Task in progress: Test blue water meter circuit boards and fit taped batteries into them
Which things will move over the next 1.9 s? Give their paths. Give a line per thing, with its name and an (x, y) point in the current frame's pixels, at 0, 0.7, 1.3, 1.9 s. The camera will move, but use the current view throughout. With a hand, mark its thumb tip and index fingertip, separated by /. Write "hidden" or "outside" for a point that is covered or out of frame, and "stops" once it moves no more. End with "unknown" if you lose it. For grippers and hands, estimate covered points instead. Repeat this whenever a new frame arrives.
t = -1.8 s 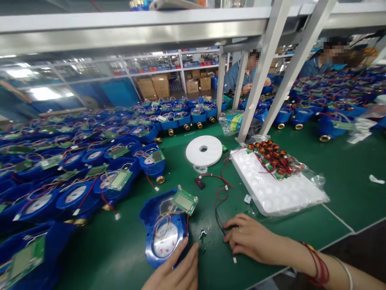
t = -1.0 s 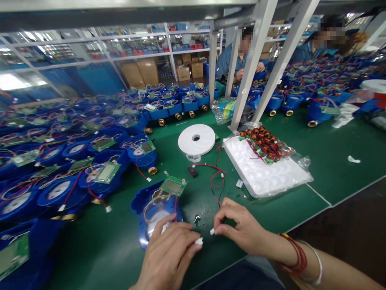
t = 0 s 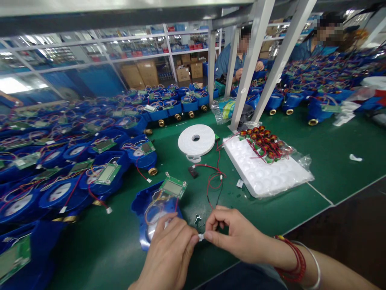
green circuit board with LCD: (174, 187) (174, 187) (174, 187) (147, 187)
left hand: (193, 236)/(197, 245) (191, 233)/(195, 244) (146, 184)/(151, 189) (139, 193)/(144, 200)
right hand: (205, 236)/(208, 238) (198, 233)/(202, 236) (193, 206)/(190, 203) (173, 189)/(176, 185)

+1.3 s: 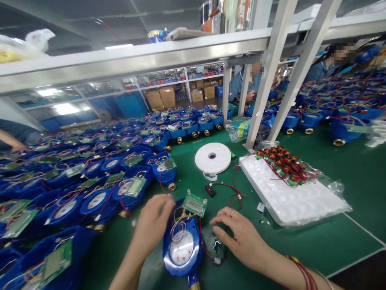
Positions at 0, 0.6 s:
green circuit board with LCD: (194, 205) (175, 202)
left hand: (172, 200)/(174, 204) (166, 208)/(168, 215)
right hand: (216, 227)/(212, 223) (195, 206)/(196, 202)

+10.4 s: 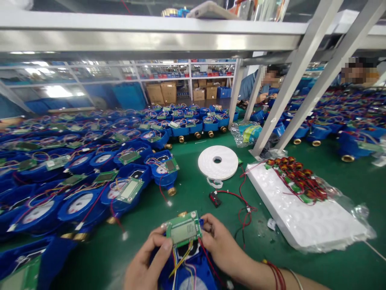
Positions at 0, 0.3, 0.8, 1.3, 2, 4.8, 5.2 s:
blue water meter: (189, 270) (192, 260) (195, 259) (195, 260) (194, 260) (188, 227) (188, 227)
green circuit board with LCD: (183, 230) (185, 216) (186, 208) stops
red and black test lead with white connector: (245, 214) (245, 214) (245, 214) (245, 214) (245, 214) (253, 213) (245, 210)
left hand: (173, 231)/(170, 247) (175, 226)/(176, 233) (166, 228)/(171, 225) (166, 228)/(172, 218) (167, 227)/(172, 217) (267, 253)/(261, 236) (283, 165)/(277, 160)
right hand: (194, 233)/(198, 232) (199, 216)/(196, 226) (207, 219)/(197, 221) (208, 220)/(199, 218) (213, 214)/(206, 208) (264, 259)/(255, 242) (253, 232)/(251, 230)

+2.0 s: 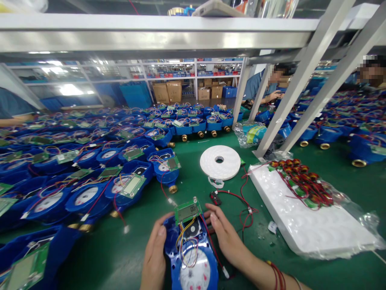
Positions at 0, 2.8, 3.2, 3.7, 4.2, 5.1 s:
blue water meter: (192, 258) (187, 226) stops
red and black test lead with white connector: (246, 214) (255, 215) (246, 212) stops
white tape roll: (220, 162) (220, 162) (220, 162) (220, 162) (220, 162) (215, 150)
green battery with red lead: hidden hidden hidden (286, 122) (204, 122) (142, 154)
left hand: (166, 224)/(172, 215) (265, 255)/(260, 238) (287, 167)/(280, 162) (282, 123)/(274, 121) (196, 126)/(200, 125) (154, 166)/(148, 152)
right hand: (212, 213)/(206, 207) (262, 262)/(253, 244) (253, 234)/(250, 231) (262, 238)/(255, 236) (241, 178)/(235, 174) (216, 169)/(216, 146)

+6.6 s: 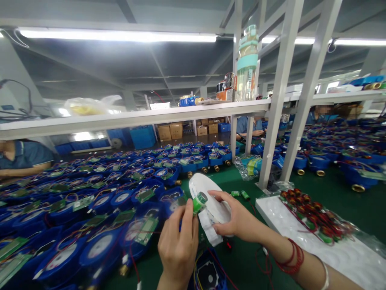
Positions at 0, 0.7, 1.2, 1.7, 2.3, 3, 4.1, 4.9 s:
green circuit board with LCD: (196, 246) (196, 246) (196, 246) (196, 246) (196, 246) (196, 246) (196, 246) (188, 250)
white tape roll: (209, 201) (213, 198) (207, 207) (212, 210) (214, 202) (217, 176) (221, 198) (221, 198)
green battery with red lead: (198, 203) (206, 214) (203, 207) (206, 209) (211, 211) (214, 225) (143, 190) (151, 267)
left hand: (192, 216)/(193, 201) (208, 226)/(204, 215) (208, 213)/(203, 213) (205, 213)/(207, 213) (208, 216)/(211, 214) (206, 218)/(210, 228) (147, 202)/(144, 204) (138, 282)/(135, 263)
right hand: (215, 228)/(210, 193) (216, 222)/(211, 191) (211, 211)/(213, 211) (212, 215)/(209, 207) (216, 217)/(207, 199) (215, 210)/(205, 187) (198, 217)/(195, 213) (190, 241)/(206, 244)

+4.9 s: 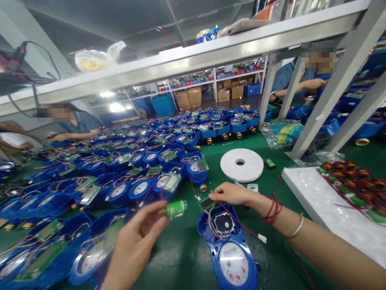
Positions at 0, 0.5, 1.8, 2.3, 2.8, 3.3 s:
blue water meter: (228, 246) (228, 246) (228, 246) (228, 246) (228, 246) (232, 253)
green circuit board with LCD: (207, 202) (233, 208) (237, 221) stops
green battery with red lead: (176, 209) (189, 218) (209, 223) (208, 224) (206, 225) (206, 226)
left hand: (165, 218)/(163, 204) (182, 227)/(180, 210) (208, 225)/(212, 225) (208, 229)/(212, 228) (202, 233)/(211, 218) (206, 216)/(211, 218)
right hand: (208, 196)/(224, 201) (241, 206)/(239, 209) (246, 221)/(241, 221) stops

